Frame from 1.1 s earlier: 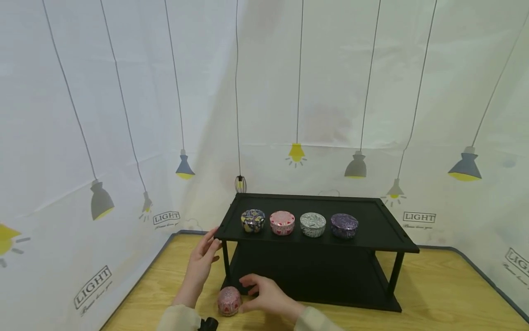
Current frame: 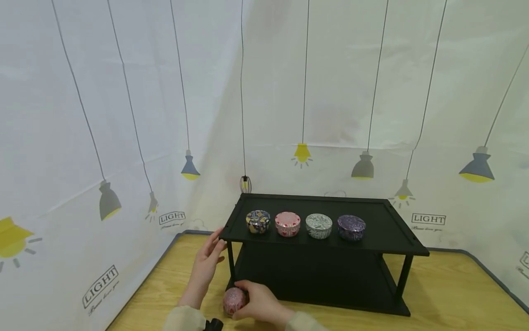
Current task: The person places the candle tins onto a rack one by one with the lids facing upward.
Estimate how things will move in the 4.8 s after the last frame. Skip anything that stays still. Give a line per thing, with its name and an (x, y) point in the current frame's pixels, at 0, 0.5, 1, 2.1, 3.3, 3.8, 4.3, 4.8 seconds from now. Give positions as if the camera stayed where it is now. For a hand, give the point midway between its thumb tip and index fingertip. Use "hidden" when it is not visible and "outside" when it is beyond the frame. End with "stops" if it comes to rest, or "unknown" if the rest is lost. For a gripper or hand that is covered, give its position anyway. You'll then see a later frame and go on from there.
pink candle tin with red hearts: (236, 302) (235, 302) (235, 302) (239, 300) (241, 293) (243, 292) (242, 290) (241, 287)
right hand: (236, 293) (230, 294) (231, 295) (236, 293) (241, 286) (242, 285) (242, 283) (241, 279)

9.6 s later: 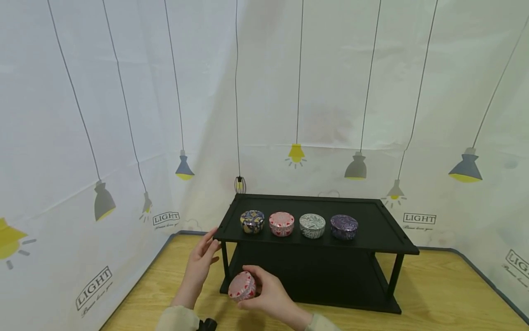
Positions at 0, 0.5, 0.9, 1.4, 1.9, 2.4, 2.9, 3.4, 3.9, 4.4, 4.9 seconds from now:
pink candle tin with red hearts: (243, 287) (244, 286) (246, 285) (248, 284) (255, 283) (261, 283) (268, 282) (275, 281) (282, 278) (290, 273) (297, 269)
right hand: (241, 278) (243, 278) (245, 278) (247, 277) (253, 276) (259, 276) (266, 275) (273, 274) (280, 271) (287, 266) (294, 263)

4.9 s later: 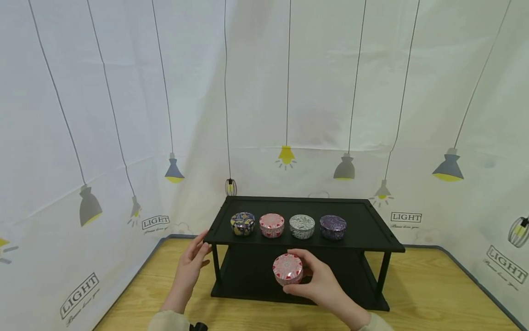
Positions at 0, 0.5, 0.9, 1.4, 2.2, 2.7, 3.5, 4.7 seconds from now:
pink candle tin with red hearts: (288, 269) (294, 265) (303, 262) (308, 261) (319, 257) (329, 255) (344, 250) (367, 234)
right hand: (285, 263) (291, 259) (298, 256) (303, 255) (314, 250) (323, 249) (338, 244) (359, 228)

